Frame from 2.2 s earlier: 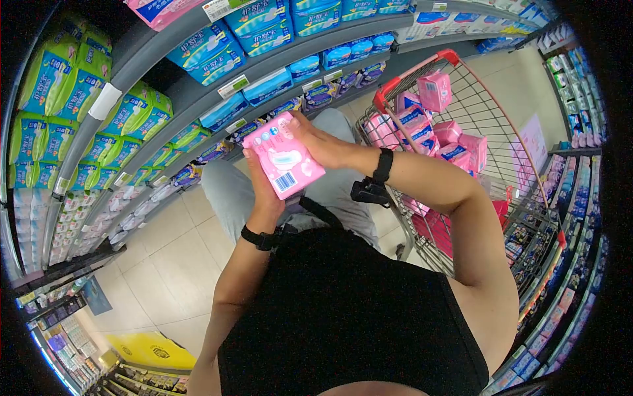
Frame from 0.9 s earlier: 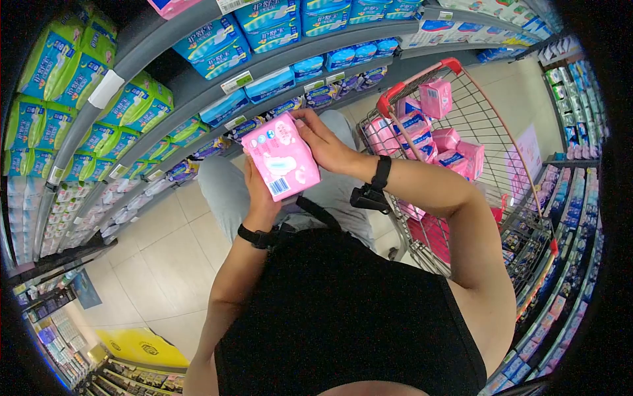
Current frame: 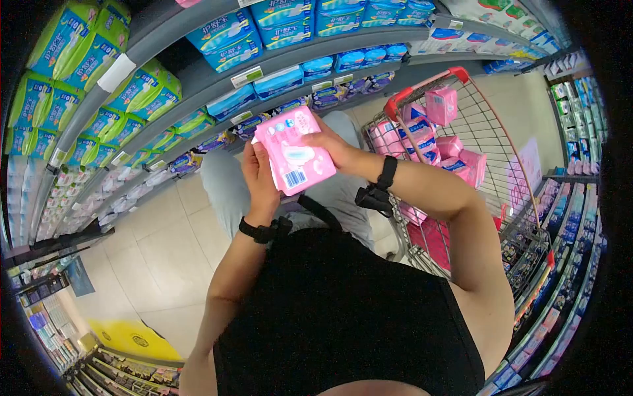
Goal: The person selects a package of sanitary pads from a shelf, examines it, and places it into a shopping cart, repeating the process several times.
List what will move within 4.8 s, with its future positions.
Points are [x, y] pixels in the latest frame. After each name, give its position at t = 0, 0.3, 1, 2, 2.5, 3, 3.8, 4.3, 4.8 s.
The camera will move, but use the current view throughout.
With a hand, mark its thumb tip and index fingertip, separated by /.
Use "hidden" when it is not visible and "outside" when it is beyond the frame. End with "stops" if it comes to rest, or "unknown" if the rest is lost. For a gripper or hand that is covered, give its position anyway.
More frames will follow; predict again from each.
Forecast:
pink sanitary pad pack: [295, 150] [293, 151] [292, 158] [293, 158] [291, 152] [288, 155] [280, 154] [276, 156] [247, 154]
left hand: [255, 144]/[269, 135] [246, 148]/[262, 134] [243, 146]/[277, 133] [251, 141]/[269, 140] [239, 142]/[257, 145] [258, 145]/[269, 145] [241, 150]/[258, 148] [233, 152]/[250, 146] [205, 156]/[219, 141]
right hand: [301, 137]/[292, 117] [301, 138]/[291, 117] [301, 155]/[298, 115] [302, 141]/[283, 144] [302, 138]/[285, 132] [296, 154]/[295, 117] [290, 145]/[291, 116] [291, 143]/[288, 118] [293, 156]/[290, 151]

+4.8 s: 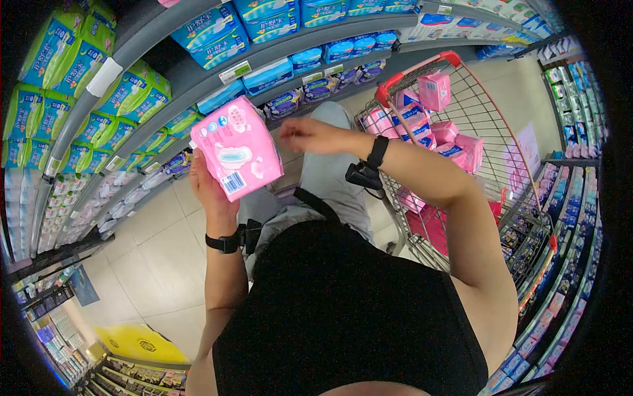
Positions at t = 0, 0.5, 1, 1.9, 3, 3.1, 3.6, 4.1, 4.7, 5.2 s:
pink sanitary pad pack: [236, 148] [311, 106] [415, 97] hidden hidden hidden hidden hidden hidden hidden
pink sanitary pad pack: hidden hidden hidden hidden outside outside outside outside [352, 5] [269, 190]
left hand: [194, 153]/[208, 137] [260, 97]/[278, 85] [387, 59]/[396, 64] [226, 153]/[221, 167] [167, 220]/[170, 236] [164, 216]/[167, 233] [162, 204]/[168, 217] [170, 200]/[176, 209] [220, 190]/[224, 199] [273, 232]/[246, 162]
right hand: [284, 148]/[281, 143] [316, 200]/[309, 184] [311, 188]/[311, 178] [305, 189]/[303, 179] outside outside outside outside [382, 31]/[377, 64] [326, 189]/[309, 186]

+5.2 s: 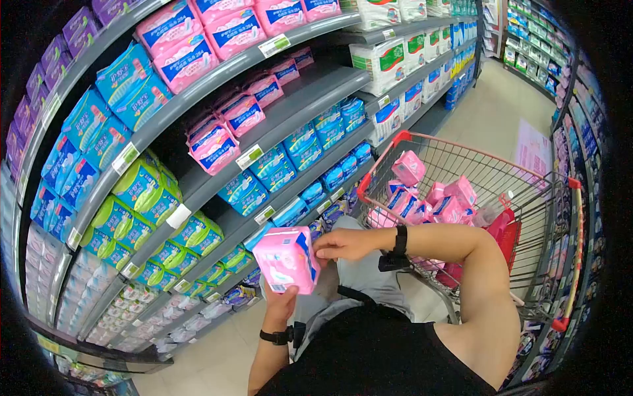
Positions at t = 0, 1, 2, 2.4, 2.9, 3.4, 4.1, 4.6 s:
pink sanitary pad pack: [287, 259] [316, 287] [304, 249] [300, 242] [301, 235] [309, 235] [311, 241] [311, 245]
left hand: [295, 285]/[276, 255] [295, 290]/[294, 277] [305, 264]/[287, 245] [306, 260]/[280, 239] [313, 259]/[283, 237] [318, 257]/[293, 236] [322, 264]/[289, 234] [325, 267]/[287, 241]
right hand: [318, 253]/[315, 260] [340, 294]/[308, 268] [325, 263]/[309, 232] [322, 251]/[314, 229] [325, 237]/[312, 212] [327, 241]/[314, 211] [331, 260]/[311, 220] [329, 263]/[310, 220]

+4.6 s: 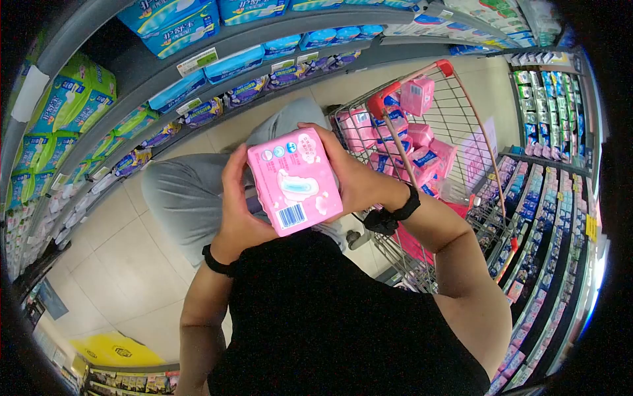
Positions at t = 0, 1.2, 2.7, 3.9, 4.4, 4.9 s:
pink sanitary pad pack: [295, 181] [293, 177] [287, 181] [287, 176] [282, 190] [279, 182]
left hand: [299, 218]/[240, 148] [297, 215]/[249, 143] [251, 176]/[258, 183] [254, 171]/[261, 175] [254, 169]/[263, 162] [229, 162]/[242, 172]
right hand: [315, 222]/[302, 126] [312, 217]/[301, 130] [305, 211]/[295, 136] [305, 210]/[301, 134] [305, 219]/[292, 149] [303, 216]/[298, 132]

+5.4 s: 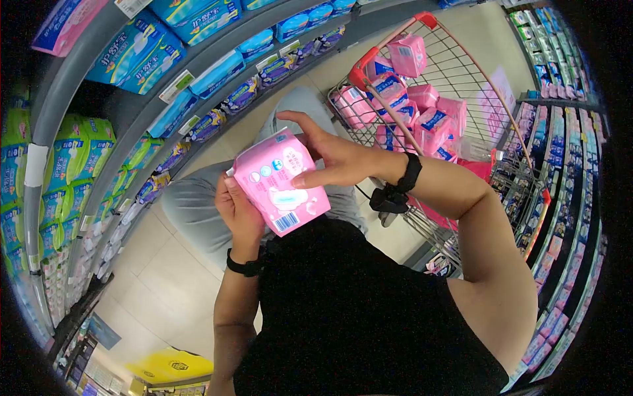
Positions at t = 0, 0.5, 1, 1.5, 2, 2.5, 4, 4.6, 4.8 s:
pink sanitary pad pack: [280, 182] [243, 183] [314, 86] [393, 127] stops
pink sanitary pad pack: hidden hidden hidden hidden hidden hidden [250, 185] [216, 203] [238, 172]
left hand: [228, 176]/[245, 177] [218, 163]/[227, 150] [344, 74]/[346, 70] [243, 136]/[244, 143] [191, 203]/[192, 209] [164, 223]/[166, 228] [216, 227]/[251, 197] [245, 226]/[190, 201] [261, 222]/[210, 192]
right hand: [296, 186]/[280, 120] [297, 191]/[288, 126] [332, 224]/[326, 200] [327, 215]/[313, 186] [294, 159]/[284, 140] unknown

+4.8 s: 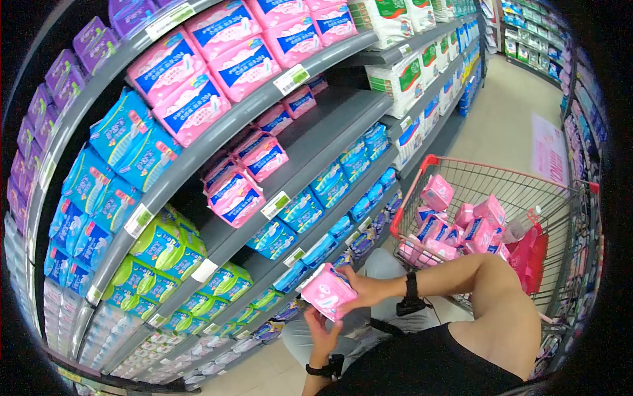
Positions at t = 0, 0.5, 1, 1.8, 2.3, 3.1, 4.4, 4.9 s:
pink sanitary pad pack: [327, 292] [322, 298] [338, 302] [330, 296] [330, 300] [329, 295] [326, 303] [338, 302]
left hand: [340, 318]/[313, 303] [341, 310]/[311, 297] [315, 313]/[309, 298] [328, 313]/[317, 297] [331, 314]/[303, 298] [328, 313]/[304, 298] [330, 306]/[301, 295] [320, 307]/[318, 301]
right hand: [340, 309]/[336, 271] [342, 307]/[327, 284] [343, 298]/[329, 284] [342, 305]/[330, 278] [349, 314]/[333, 266] [347, 305]/[328, 273] [347, 324]/[344, 298] [338, 302]/[337, 278]

